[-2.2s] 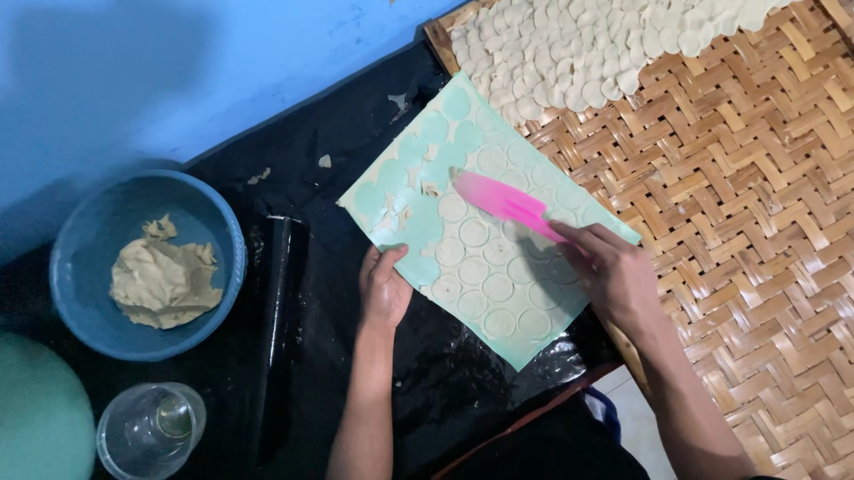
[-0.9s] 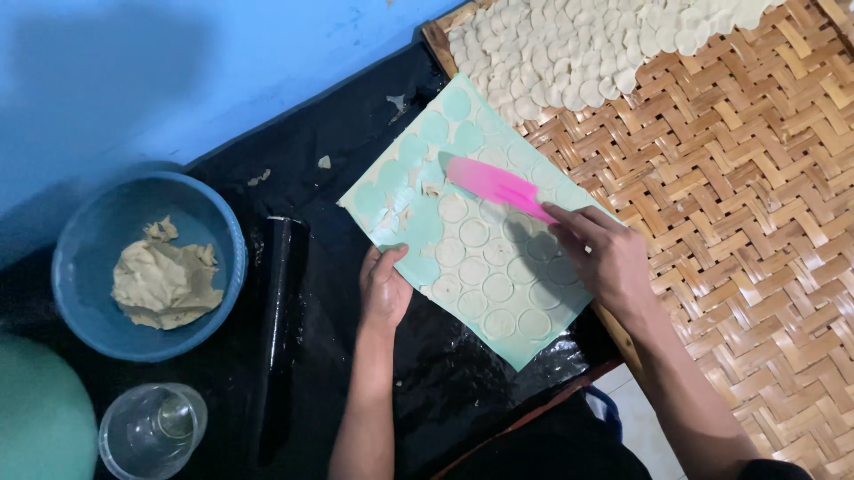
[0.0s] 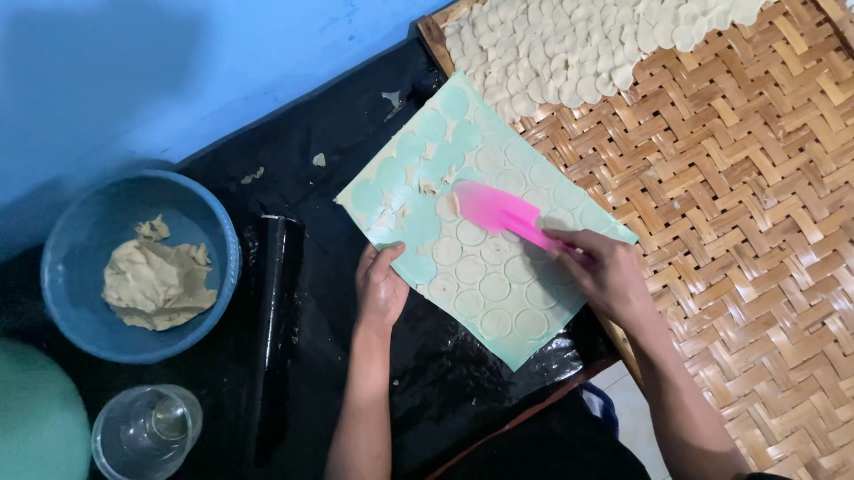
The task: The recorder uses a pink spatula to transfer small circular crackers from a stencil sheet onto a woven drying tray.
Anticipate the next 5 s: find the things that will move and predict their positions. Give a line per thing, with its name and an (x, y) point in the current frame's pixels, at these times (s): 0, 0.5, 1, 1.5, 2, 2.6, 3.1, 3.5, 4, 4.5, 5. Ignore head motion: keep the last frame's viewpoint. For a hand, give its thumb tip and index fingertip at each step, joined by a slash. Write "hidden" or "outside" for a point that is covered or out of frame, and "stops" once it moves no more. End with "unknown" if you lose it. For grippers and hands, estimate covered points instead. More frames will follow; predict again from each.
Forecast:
pink spatula: (507, 215) (542, 193) (672, 113) (671, 111) (640, 123) (531, 233) (534, 231) (528, 234) (519, 243) (647, 129) (666, 103)
round dough cracker: (455, 204) (490, 166) (644, 72) (642, 80) hidden hidden hidden hidden hidden hidden hidden
round dough cracker: (470, 232) (468, 238) (468, 240) (471, 240) (470, 239) (468, 235) (470, 234) (469, 235) (464, 239) (609, 93) (644, 70)
right hand: (556, 254)/(550, 230) (583, 247)/(576, 226) (677, 167)/(688, 153) (681, 167)/(688, 146) (660, 184)/(665, 158) (581, 281)/(575, 255) (586, 279)/(579, 253) (584, 279)/(576, 252) (581, 280)/(570, 260) (664, 196)/(667, 177) (676, 154)/(682, 140)

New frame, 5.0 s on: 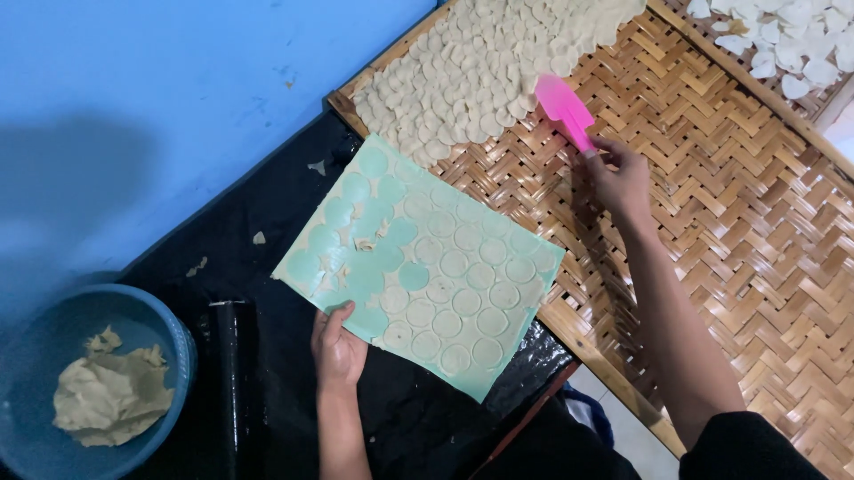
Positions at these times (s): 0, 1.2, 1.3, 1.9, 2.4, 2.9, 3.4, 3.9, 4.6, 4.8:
pink spatula: (567, 111) (537, 184) (509, 199) (451, 199) (452, 202) (447, 197) (446, 203) (443, 199) (566, 99) (566, 107)
green stencil sheet with dough circles: (418, 264) (428, 237) (420, 232) (423, 234) (429, 235) (425, 240) stops
round dough cracker: hidden hidden hidden (389, 184) (394, 186) (394, 186) (394, 185) (395, 174) (546, 69) (546, 79)
left hand: (348, 304)/(347, 277) (384, 306)/(390, 284) (384, 308)/(387, 293) (376, 305)/(382, 292) (381, 306)/(384, 289) (378, 305)/(385, 291) (377, 304)/(387, 294) (376, 303)/(387, 299) stops
right hand: (588, 154)/(591, 140) (570, 248)/(571, 223) (548, 260)/(548, 235) (489, 252)/(486, 227) (491, 248)/(487, 225) (495, 250)/(486, 226) (484, 248)/(483, 224) (490, 247)/(478, 228) (581, 150)/(587, 136) (580, 152)/(587, 136)

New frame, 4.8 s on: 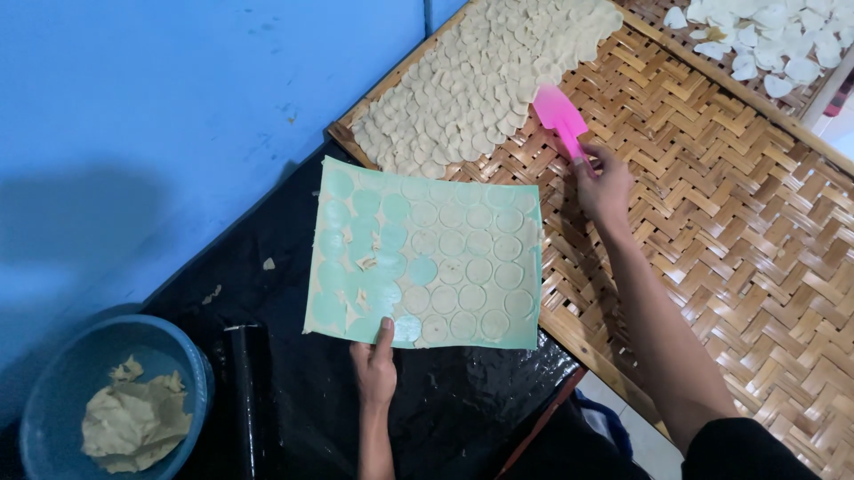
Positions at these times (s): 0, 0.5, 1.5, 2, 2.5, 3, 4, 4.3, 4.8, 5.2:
pink spatula: (562, 119) (572, 112) (466, 205) (467, 207) (458, 205) (572, 112) (546, 144) (486, 214) (481, 222) (468, 223)
round dough cracker: hidden hidden (415, 190) (416, 189) (415, 181) (546, 84) hidden hidden hidden hidden
right hand: (579, 162)/(584, 146) (592, 171)/(595, 147) (504, 247)/(503, 227) (508, 248)/(504, 229) (507, 246)/(495, 234) (592, 166)/(592, 153) (581, 195)/(581, 174) (534, 255)/(526, 234) (530, 259)/(522, 238) (520, 263)/(512, 245)

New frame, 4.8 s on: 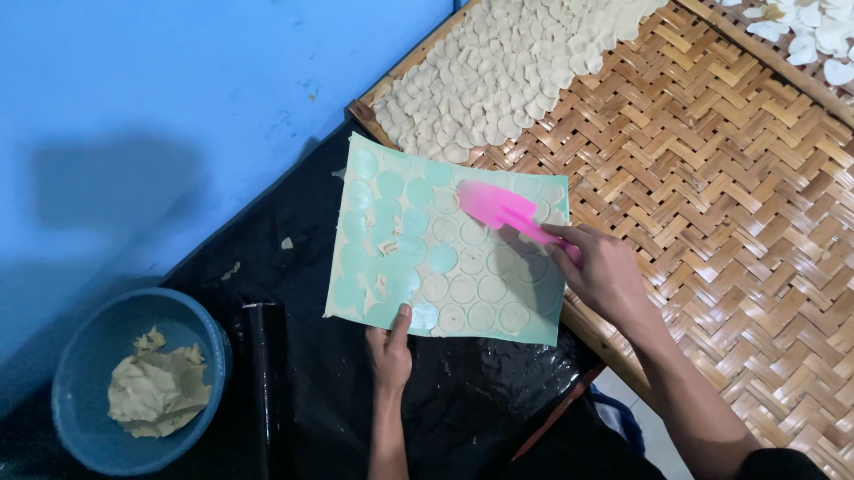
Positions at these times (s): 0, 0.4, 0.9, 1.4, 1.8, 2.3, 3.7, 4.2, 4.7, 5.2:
pink spatula: (504, 211) (491, 211) (567, 133) (635, 67) (645, 77) (537, 187) (519, 205) (521, 191) (454, 236) (473, 221)
round dough cracker: (447, 200) (444, 198) (536, 106) (609, 39) (613, 54) hidden hidden hidden hidden hidden
crumpled dough cracker: hidden hidden hidden hidden hidden (477, 203) (471, 188) (479, 162) (401, 225) (412, 225)
left hand: (403, 308)/(410, 296) (404, 309)/(410, 298) (402, 307)/(412, 315) (403, 307)/(411, 317) (401, 307)/(411, 320) (404, 308)/(413, 305) (402, 308)/(415, 310) (403, 308)/(414, 307) (408, 309)/(414, 298) (407, 307)/(414, 299)
right hand: (553, 251)/(546, 229) (542, 254)/(534, 235) (598, 191)/(593, 177) (650, 115)/(653, 104) (660, 132)/(664, 113) (585, 232)/(583, 211) (572, 255)/(559, 240) (578, 247)/(565, 228) (517, 272)/(505, 254) (531, 265)/(521, 240)

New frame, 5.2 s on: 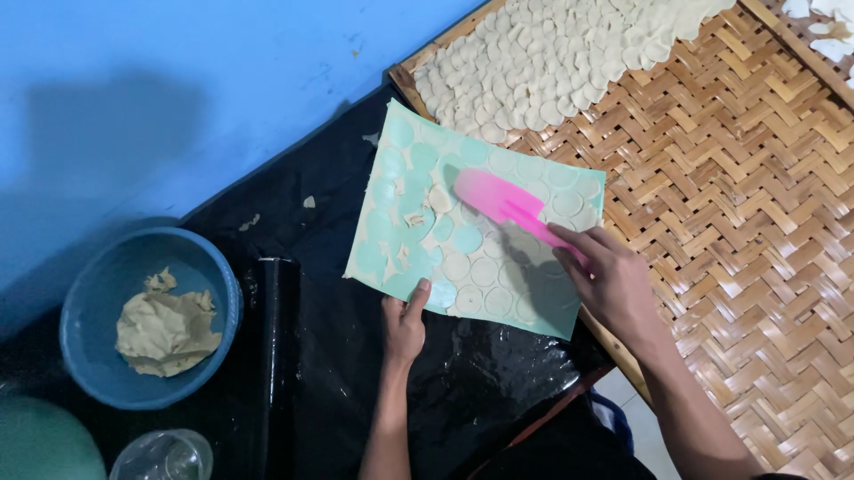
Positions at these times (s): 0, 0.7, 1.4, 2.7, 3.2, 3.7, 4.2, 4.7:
pink spatula: (504, 203) (480, 242) (549, 202) (656, 126) (715, 63) (718, 65) (713, 83) (539, 218)
round dough cracker: hidden (501, 214) (502, 216) (629, 87) (693, 28) (686, 40) hidden hidden
left hand: (424, 282)/(431, 275) (422, 282)/(429, 273) (423, 284)/(431, 275) (415, 283)/(422, 293) (417, 282)/(425, 287) (417, 281)/(425, 296) (417, 284)/(426, 293) (417, 283)/(428, 284)
right hand: (558, 255)/(552, 228) (547, 283)/(533, 260) (595, 256)/(595, 236) (671, 194)/(673, 176) (713, 119)/(718, 109) (723, 126)/(736, 103) (713, 153)/(728, 132) (596, 270)/(590, 245)

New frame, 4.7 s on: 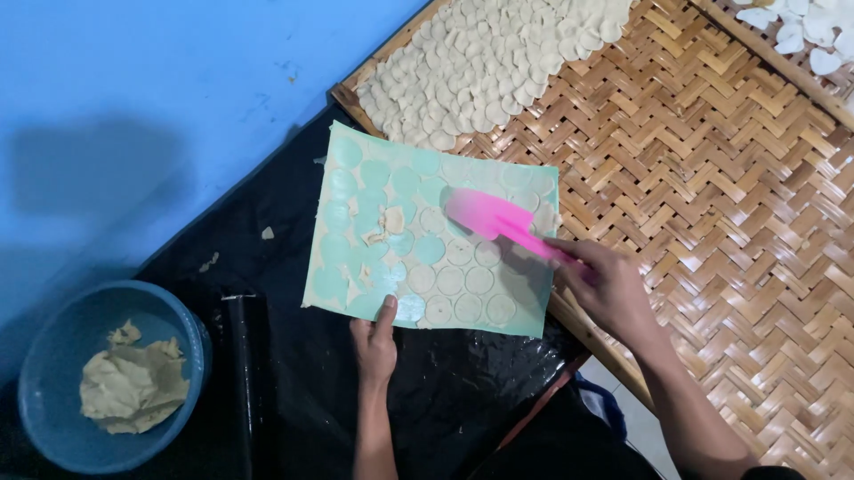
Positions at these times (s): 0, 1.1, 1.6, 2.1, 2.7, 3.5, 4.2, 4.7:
pink spatula: (496, 219) (489, 212) (656, 62) (688, 8) (705, 4) (512, 172) (494, 172) (501, 165)
green stencil sheet with dough circles: (434, 236) (436, 234) (428, 237) (429, 244) (445, 239) (433, 213) stops
crumpled dough cracker: (394, 220) (394, 218) (392, 220) (394, 225) (412, 217) (391, 199) (387, 204) (388, 206)
round dough cracker: (431, 219) (440, 194) (626, 31) outside outside outside outside hidden
left hand: (388, 298)/(399, 297) (389, 299)/(398, 294) (387, 297)/(392, 291) (387, 299)/(383, 283) (402, 281)/(408, 279) (390, 271)/(406, 279) (387, 279)/(403, 283) (388, 284)/(403, 286)
right hand: (557, 263)/(549, 239) (548, 258)/(537, 241) (667, 124)/(672, 109) (698, 62)/(705, 51) (718, 63)/(723, 37) (553, 224)/(556, 201) (537, 224)/(535, 202) (541, 215)/(543, 198)

